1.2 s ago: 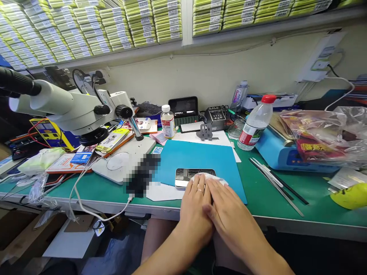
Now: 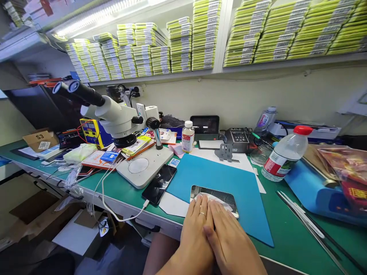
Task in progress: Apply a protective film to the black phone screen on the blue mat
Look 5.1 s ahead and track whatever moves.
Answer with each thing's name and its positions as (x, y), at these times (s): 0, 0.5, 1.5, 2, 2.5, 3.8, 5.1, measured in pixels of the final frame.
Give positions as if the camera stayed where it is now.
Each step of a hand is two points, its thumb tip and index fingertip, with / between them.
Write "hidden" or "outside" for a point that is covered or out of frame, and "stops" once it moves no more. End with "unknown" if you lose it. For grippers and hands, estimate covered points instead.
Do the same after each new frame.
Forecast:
white cleaning wipe: (218, 202) (209, 195) (206, 190) (208, 190) (208, 190) (228, 194) (214, 193)
left hand: (217, 219)/(214, 196) (204, 214)/(210, 198) (197, 212)/(206, 193) (200, 210)/(204, 192) (207, 213)/(209, 194) (225, 216)/(226, 197) (223, 221)/(221, 197)
right hand: (204, 220)/(205, 196) (198, 214)/(201, 194) (191, 211)/(196, 191) (194, 208)/(198, 189) (200, 211)/(202, 191) (218, 211)/(218, 194) (208, 214)/(209, 196)

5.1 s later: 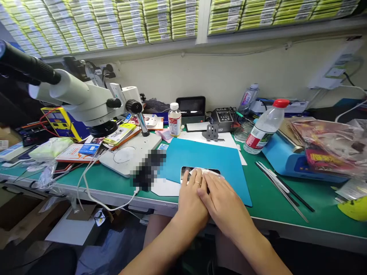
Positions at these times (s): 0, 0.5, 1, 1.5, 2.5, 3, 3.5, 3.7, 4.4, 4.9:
white cleaning wipe: (204, 172) (190, 176) (191, 179) (201, 180) (195, 171) (193, 167) (196, 189) (202, 153) stops
left hand: (212, 195)/(209, 175) (194, 196)/(192, 175) (197, 200)/(193, 178) (204, 199)/(206, 179) (218, 186)/(217, 171) (204, 185)/(207, 170) (185, 182)/(183, 167) (190, 188)/(183, 164) (191, 186)/(184, 164) (191, 184)/(184, 164)
right hand: (198, 191)/(199, 175) (180, 199)/(182, 176) (182, 204)/(183, 180) (195, 200)/(196, 178) (203, 181)/(200, 172) (188, 181)/(188, 171) (209, 183)/(206, 187) (209, 153)/(208, 157) (186, 163)/(184, 166) (187, 163)/(184, 166)

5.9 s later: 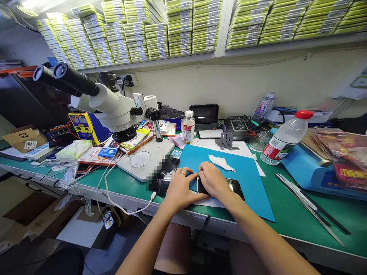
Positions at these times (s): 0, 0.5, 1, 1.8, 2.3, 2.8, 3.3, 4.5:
white cleaning wipe: (221, 163) (221, 163) (221, 163) (221, 163) (221, 163) (239, 165) (214, 176) (202, 168)
clear screen protector with black border: hidden (218, 187) (211, 187) (218, 185) (201, 160) stops
left hand: (208, 195)/(202, 174) (208, 197)/(201, 176) (205, 195)/(201, 177) (205, 186)/(202, 176) (209, 196)/(201, 175) (209, 197)/(200, 177) (204, 194)/(202, 177) (199, 193)/(199, 167)
right hand: (204, 171)/(201, 174) (202, 168)/(200, 172) (207, 204)/(197, 177) (219, 178)/(215, 181) (210, 150)/(207, 149) (241, 166)/(240, 169) (198, 206)/(205, 181) (195, 195)/(197, 173)

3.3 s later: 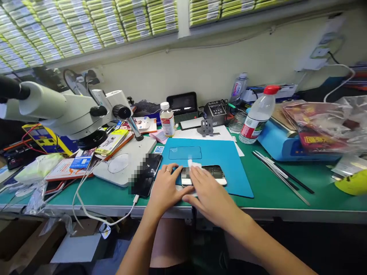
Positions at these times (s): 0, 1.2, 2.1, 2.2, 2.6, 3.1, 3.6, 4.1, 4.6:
white cleaning wipe: (194, 166) (181, 160) (202, 164) (191, 166) (198, 174) (181, 169) (194, 191) (192, 175) (197, 186)
left hand: (189, 185)/(185, 169) (183, 186)/(179, 160) (191, 188)/(181, 161) (183, 179)/(178, 159) (185, 182)/(187, 169) (181, 179)/(185, 169) (190, 187)/(190, 188) (184, 170)/(190, 162) (185, 187)/(194, 179)
right hand: (181, 200)/(188, 173) (178, 188)/(180, 166) (191, 195)/(197, 168) (178, 196)/(186, 169) (194, 210)/(194, 180) (172, 204)/(169, 181) (201, 193)/(193, 195) (230, 186)/(223, 176) (203, 184)/(198, 188)

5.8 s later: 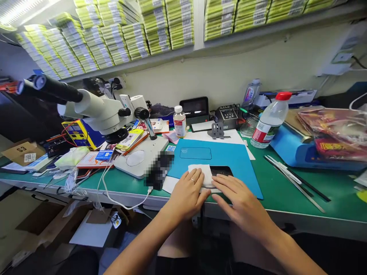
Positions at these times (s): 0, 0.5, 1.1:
white cleaning wipe: (202, 174) (221, 173) (223, 167)
left hand: (209, 191)/(206, 175) (238, 204)/(235, 178) (242, 202)/(238, 178)
right hand: (214, 196)/(207, 183) (210, 195)/(214, 171) (213, 186)/(218, 170)

